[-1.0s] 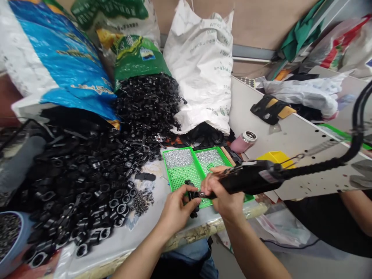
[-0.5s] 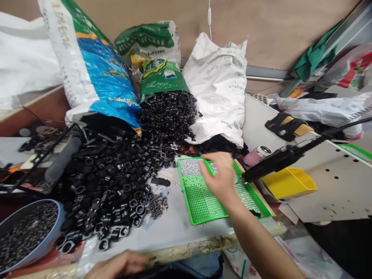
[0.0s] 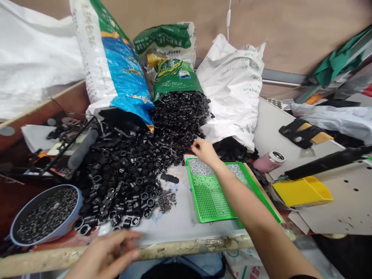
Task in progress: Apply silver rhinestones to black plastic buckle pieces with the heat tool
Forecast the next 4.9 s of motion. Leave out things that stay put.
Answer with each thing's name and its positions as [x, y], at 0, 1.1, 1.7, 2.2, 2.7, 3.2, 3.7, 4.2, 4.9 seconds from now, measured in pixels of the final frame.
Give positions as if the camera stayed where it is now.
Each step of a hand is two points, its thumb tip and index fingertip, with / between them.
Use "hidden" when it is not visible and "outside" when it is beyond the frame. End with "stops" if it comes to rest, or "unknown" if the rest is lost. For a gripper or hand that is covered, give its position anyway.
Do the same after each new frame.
black plastic clamp arms: hidden [160, 193] [164, 200] [164, 199] [161, 205] [169, 208] [177, 211] [177, 209] [174, 208]
right hand: [193, 148]/[191, 149] [181, 186]/[179, 189] [177, 198]/[176, 202] [179, 203]/[174, 201] [179, 201]/[177, 203] [178, 198]/[174, 199] [182, 202]/[178, 203] [181, 203]/[180, 203] [187, 204]/[181, 205]

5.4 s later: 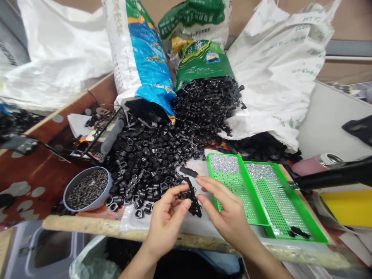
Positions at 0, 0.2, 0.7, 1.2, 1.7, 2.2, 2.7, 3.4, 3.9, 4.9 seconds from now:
black plastic clamp arms: [192, 198] [195, 200] [201, 188] [214, 183] [211, 199] [214, 196] [212, 200] [210, 199] [213, 199] [210, 195]
black plastic clamp housing: hidden hidden hidden hidden [191, 185] [203, 214] [201, 206] [201, 195] [203, 193] [204, 192]
left hand: [190, 200]/[190, 188] [190, 202]/[192, 190] [167, 158]/[175, 156] [150, 127]/[153, 125] [191, 185]/[185, 166] [202, 201]/[204, 188] [203, 198]/[202, 183] [204, 190]/[199, 173] [206, 189]/[201, 172] [208, 190]/[202, 171]
right hand: [201, 196]/[196, 185] [203, 193]/[197, 191] [201, 190]/[198, 186] [213, 183]/[209, 183] [212, 195]/[204, 195] [210, 193]/[212, 184] [207, 193]/[209, 186] [203, 193]/[208, 189] [210, 191]/[211, 189] [204, 189]/[211, 187]

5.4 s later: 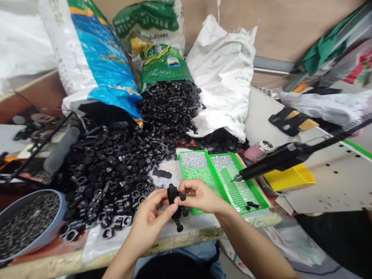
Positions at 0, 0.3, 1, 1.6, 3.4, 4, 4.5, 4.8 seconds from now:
black electric screwdriver: [278, 160] [278, 160] [278, 160] [278, 160] hidden [279, 151] [275, 171] [274, 171]
black plastic clamp arms: [178, 208] [175, 207] [172, 196] [173, 198] hidden hidden hidden hidden
black plastic clamp housing: [174, 205] [171, 202] [167, 196] [167, 195] [181, 253] [193, 217] [214, 202] [215, 202]
flat black plastic cover: hidden hidden [187, 159] [169, 193] hidden hidden hidden hidden
left hand: [177, 204]/[177, 194] [176, 198]/[176, 194] [169, 185]/[173, 191] [162, 187]/[173, 181] outside/[188, 236] [200, 224]/[193, 206] [221, 208]/[216, 197] [222, 209]/[217, 198]
right hand: [174, 204]/[182, 200] [195, 146]/[193, 146] [195, 156]/[190, 156] [169, 188]/[169, 179] unknown

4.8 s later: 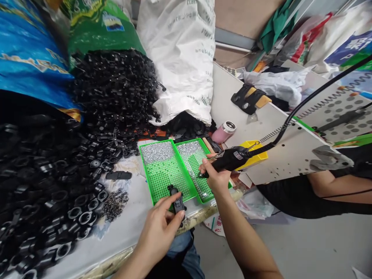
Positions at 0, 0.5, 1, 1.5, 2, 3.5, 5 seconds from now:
black electric screwdriver: [228, 160] [251, 177] [248, 171] [219, 117] [220, 116] [183, 154] [164, 190]
black plastic clamp housing: [177, 202] [179, 202] [178, 203] [170, 199] [164, 201] [162, 202] [161, 203]
left hand: [182, 209]/[181, 195] [184, 209]/[181, 194] [183, 211]/[181, 195] [175, 208]/[172, 191] [168, 209]/[166, 193] [165, 209]/[165, 192] [166, 211]/[169, 205]
right hand: [203, 159]/[209, 157] [207, 175]/[214, 168] [206, 169]/[213, 163] [187, 134]/[189, 138] [197, 130]/[203, 118] [165, 156]/[170, 153] [153, 195]/[159, 185]

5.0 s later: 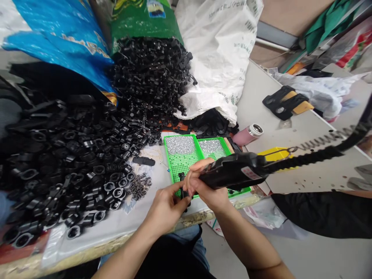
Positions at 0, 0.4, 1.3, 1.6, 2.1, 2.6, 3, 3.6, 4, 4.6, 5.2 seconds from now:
black electric screwdriver: [230, 172] [219, 141] [230, 147] [228, 157] [223, 169] [216, 142] [228, 145] [222, 154] [252, 149] [271, 181] [271, 181]
black plastic clamp housing: [184, 190] [171, 176] [171, 173] [172, 173] [172, 176] [175, 186] [177, 186] [177, 186] [176, 188] [106, 184] [107, 180]
left hand: [189, 197]/[191, 192] [174, 178]/[173, 167] [174, 176]/[174, 166] [174, 176]/[173, 167] [175, 180]/[172, 163] [182, 185]/[177, 173] [182, 185]/[179, 174] [183, 186]/[181, 175] [182, 189]/[178, 173] [111, 193]/[93, 165] [116, 191]/[96, 162]
right hand: [192, 178]/[197, 171] [191, 142]/[199, 141] [197, 145]/[205, 143] [191, 159]/[198, 155] [182, 175]/[190, 169] [192, 142]/[200, 142] [199, 144]/[206, 143] [185, 156]/[195, 159] [206, 149]/[211, 145] [176, 148]/[185, 130] [133, 165]/[128, 159]

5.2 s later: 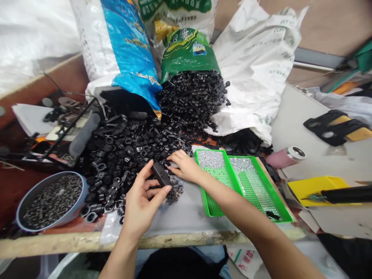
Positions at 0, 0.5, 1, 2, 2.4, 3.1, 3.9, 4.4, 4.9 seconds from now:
black electric screwdriver: [349, 195] [349, 195] [349, 195] [358, 184] [360, 180] hidden [331, 175] [354, 177] [354, 177]
black plastic clamp housing: [161, 176] [166, 177] [185, 179] [209, 191] [219, 197] [214, 199] [203, 189] [172, 180] [186, 185]
black plastic ring nut: hidden [172, 170] [191, 179] hidden hidden hidden hidden [192, 209] [193, 183]
left hand: [169, 186]/[153, 161] [173, 186]/[158, 162] [191, 190]/[182, 166] [209, 198]/[205, 173] [225, 206]/[217, 181] [220, 206]/[217, 184] [206, 197]/[200, 174] [176, 191]/[167, 164] [187, 197]/[187, 168]
right hand: [170, 168]/[167, 163] [176, 174]/[171, 164] [195, 184]/[190, 172] unknown

